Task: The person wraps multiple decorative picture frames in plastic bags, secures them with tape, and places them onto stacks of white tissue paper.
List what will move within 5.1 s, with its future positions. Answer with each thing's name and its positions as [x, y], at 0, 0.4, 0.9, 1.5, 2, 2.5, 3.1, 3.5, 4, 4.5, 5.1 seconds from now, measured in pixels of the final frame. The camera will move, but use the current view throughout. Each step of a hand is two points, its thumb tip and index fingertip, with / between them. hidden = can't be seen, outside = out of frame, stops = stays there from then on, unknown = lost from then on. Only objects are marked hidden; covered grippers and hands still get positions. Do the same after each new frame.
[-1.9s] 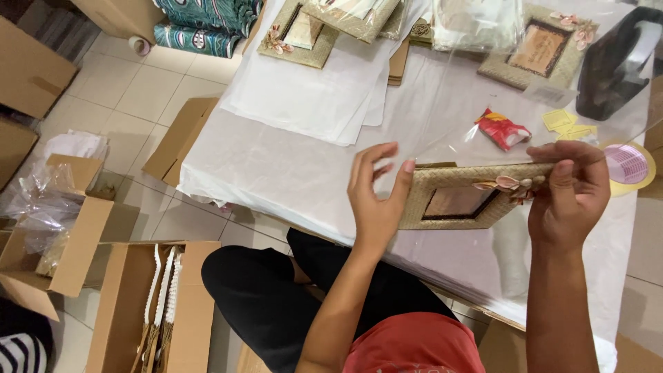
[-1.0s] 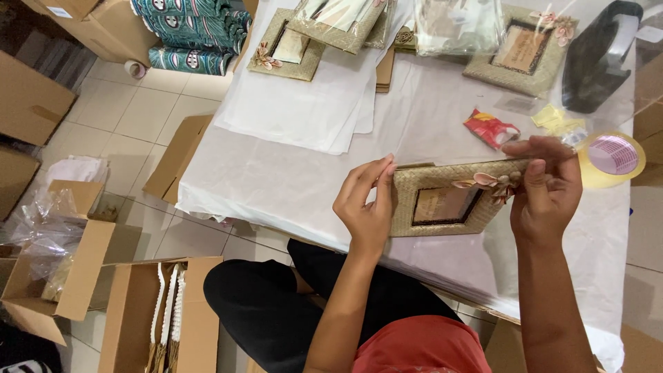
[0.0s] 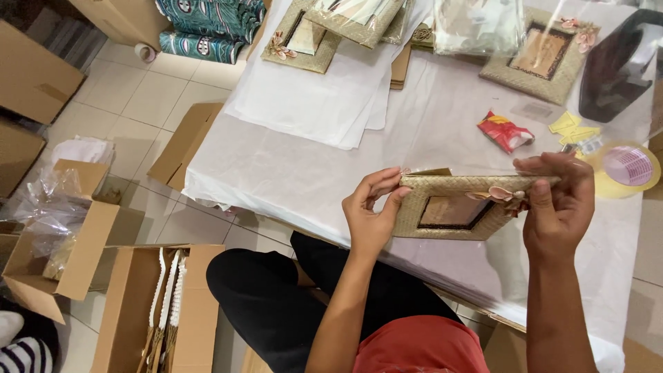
woven picture frame with shell flowers: [462, 206] [460, 212] [457, 214] [456, 215] [460, 214] [463, 211] [461, 212] [458, 208] [456, 207] [450, 208] [446, 207]
clear plastic bag: [502, 124] [498, 131] [494, 132] [491, 134] [496, 132] [508, 128] [505, 124] [497, 111] [493, 109] [485, 106] [477, 107]
left hand: [408, 189]/[398, 171] [411, 193]/[401, 171] [411, 195]/[399, 171] [408, 193]/[405, 170] [406, 192]/[409, 176] [403, 191]/[404, 175] [402, 194]/[398, 176] [402, 178]/[399, 164] [403, 176]/[400, 164] [400, 179]/[397, 169] [398, 178]/[395, 169]
right hand: [539, 179]/[548, 163] [567, 180]/[557, 168] [560, 181]/[551, 175] [554, 186]/[541, 186] [562, 189]/[557, 177] [567, 195]/[550, 181] [562, 203]/[552, 179] [553, 187]/[539, 170] [544, 192]/[538, 168] [526, 200]/[534, 181] [519, 179]/[518, 166]

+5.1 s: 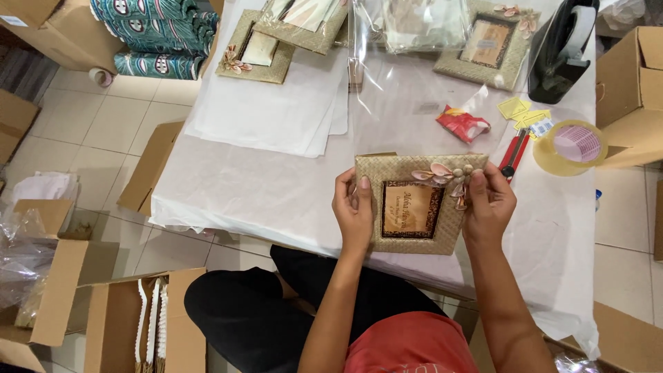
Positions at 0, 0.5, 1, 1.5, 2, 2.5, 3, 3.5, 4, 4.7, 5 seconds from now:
woven picture frame with shell flowers: [413, 204] [414, 164] [415, 162] [416, 168] [416, 172] [416, 172] [416, 169] [416, 170] [417, 166] [415, 159] [414, 152]
clear plastic bag: [430, 104] [438, 84] [444, 87] [442, 104] [442, 109] [439, 110] [436, 119] [437, 131] [434, 128] [425, 134] [418, 135]
left hand: [363, 181]/[361, 172] [359, 151]/[357, 141] [358, 157]/[363, 148] [374, 156]/[376, 141] [370, 164]/[375, 148] [371, 164]/[372, 157] [369, 162]/[371, 166] [368, 168]/[366, 176] [369, 166]/[365, 176] [368, 168]/[373, 165] [369, 168]/[375, 168]
right hand: [477, 170]/[476, 157] [477, 152]/[476, 137] [478, 157]/[477, 143] [488, 171]/[473, 141] [483, 156]/[451, 151] [515, 167]/[483, 142] [478, 177]/[467, 176] [516, 155]/[519, 134] [507, 153]/[511, 135] [460, 175]/[447, 179] [450, 180]/[450, 166]

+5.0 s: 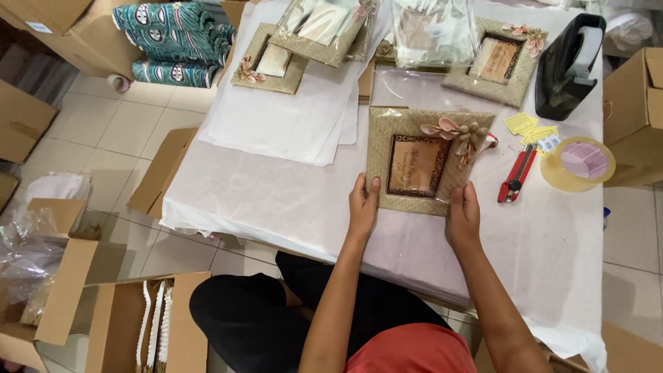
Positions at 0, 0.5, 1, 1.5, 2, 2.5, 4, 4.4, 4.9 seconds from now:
woven picture frame with shell flowers: [423, 162] [422, 157] [412, 170] [414, 168] [411, 170] [408, 167] [412, 159] stops
clear plastic bag: [427, 145] [424, 144] [413, 160] [415, 162] [411, 164] [409, 162] [412, 155] stops
left hand: [378, 176]/[383, 176] [388, 186]/[366, 159] [399, 227]/[367, 170] [401, 222]/[368, 174] [401, 220]/[368, 175] [352, 219]/[365, 183] [463, 332]/[462, 371] [463, 336]/[464, 368] [387, 215]/[367, 169]
right hand: [458, 190]/[457, 176] [429, 215]/[459, 174] [427, 228]/[450, 185] [426, 226]/[451, 187] [426, 223]/[449, 188] [422, 221]/[445, 188] [428, 217]/[449, 183] stops

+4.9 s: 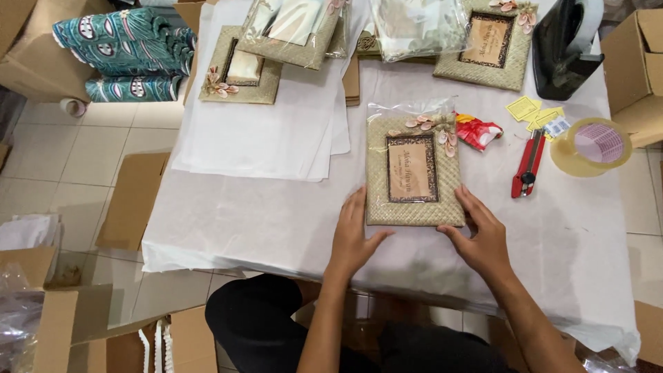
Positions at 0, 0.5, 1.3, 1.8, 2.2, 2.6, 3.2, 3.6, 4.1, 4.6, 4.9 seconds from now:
left hand: [393, 233]/[364, 186] [385, 227]/[363, 195] [381, 222]/[364, 200] [385, 218]/[371, 189] [383, 221]/[370, 202] [382, 220]/[364, 198] [381, 218]/[370, 199] [378, 216]/[369, 203] [374, 216]/[374, 208] [379, 216]/[391, 204] [379, 216]/[389, 205]
right hand: [437, 228]/[456, 190] [437, 227]/[454, 194] [433, 221]/[451, 192] [433, 221]/[454, 188] [435, 222]/[453, 193] [437, 221]/[454, 196] [441, 218]/[454, 203] [441, 218]/[457, 203] [443, 217]/[453, 208] [436, 213]/[434, 200] [434, 216]/[435, 202]

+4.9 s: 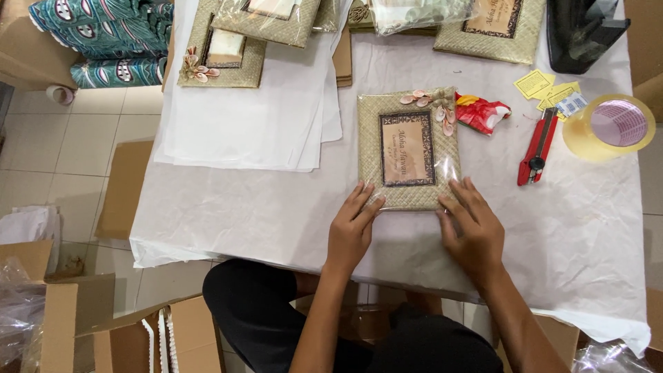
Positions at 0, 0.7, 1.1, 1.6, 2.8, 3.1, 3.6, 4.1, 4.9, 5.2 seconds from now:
woven picture frame with shell flowers: [408, 150] [411, 154] [418, 124] [449, 128] [412, 138] [413, 140] [411, 140] [411, 142] [411, 147] [413, 147]
clear plastic bag: [408, 150] [411, 154] [418, 124] [449, 128] [412, 138] [413, 140] stops
small yellow label: [534, 84] [534, 84] [534, 84] [534, 84] [538, 80] [530, 82] [496, 141] [467, 189] [425, 150] [412, 141]
left hand: [376, 211]/[387, 199] [378, 209]/[383, 201] [435, 174]/[466, 163] [468, 195]/[461, 156] [443, 206]/[439, 185] [439, 203]/[438, 187] [436, 198]/[437, 188] [438, 198]/[439, 186] [436, 200]/[438, 188] [438, 204]/[441, 192]
right hand: [436, 210]/[437, 196] [432, 210]/[431, 196] [468, 195]/[475, 176] [480, 195]/[474, 188] [506, 109]/[515, 89] [505, 101]/[511, 92] [511, 140]/[506, 139] [476, 209]/[474, 197] [456, 177]/[443, 162] [457, 168]/[433, 152]

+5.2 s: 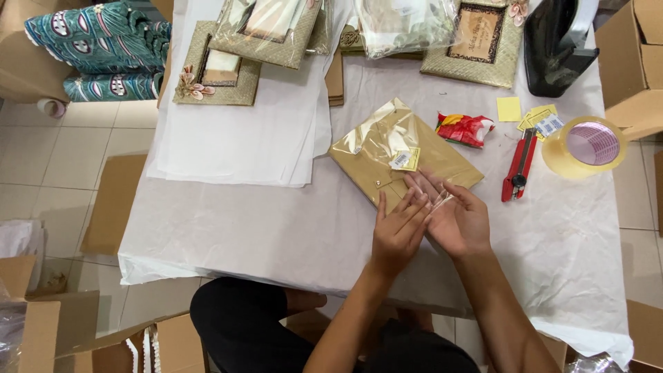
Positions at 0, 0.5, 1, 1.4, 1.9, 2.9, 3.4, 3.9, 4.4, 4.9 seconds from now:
woven picture frame with shell flowers: [405, 163] [408, 162] [411, 162] [420, 157] [437, 151] [409, 159] stops
clear plastic bag: [405, 161] [408, 160] [411, 159] [422, 157] [439, 151] [409, 159] stops
small yellow label: [405, 159] [403, 157] [369, 136] stops
left hand: [430, 218]/[433, 207] [429, 217]/[430, 206] [428, 225]/[421, 199] [420, 231]/[404, 194] [419, 232]/[412, 195] [423, 215]/[426, 201] [432, 216]/[430, 207] [431, 216]/[430, 215] stops
right hand: [447, 183]/[424, 168] [438, 186]/[424, 170] [443, 174]/[428, 164] [450, 157]/[431, 150] [469, 144]/[447, 138] [447, 208]/[433, 193] [541, 134]/[543, 117] [531, 129]/[529, 137] [540, 132]/[532, 130] [529, 132]/[538, 119]

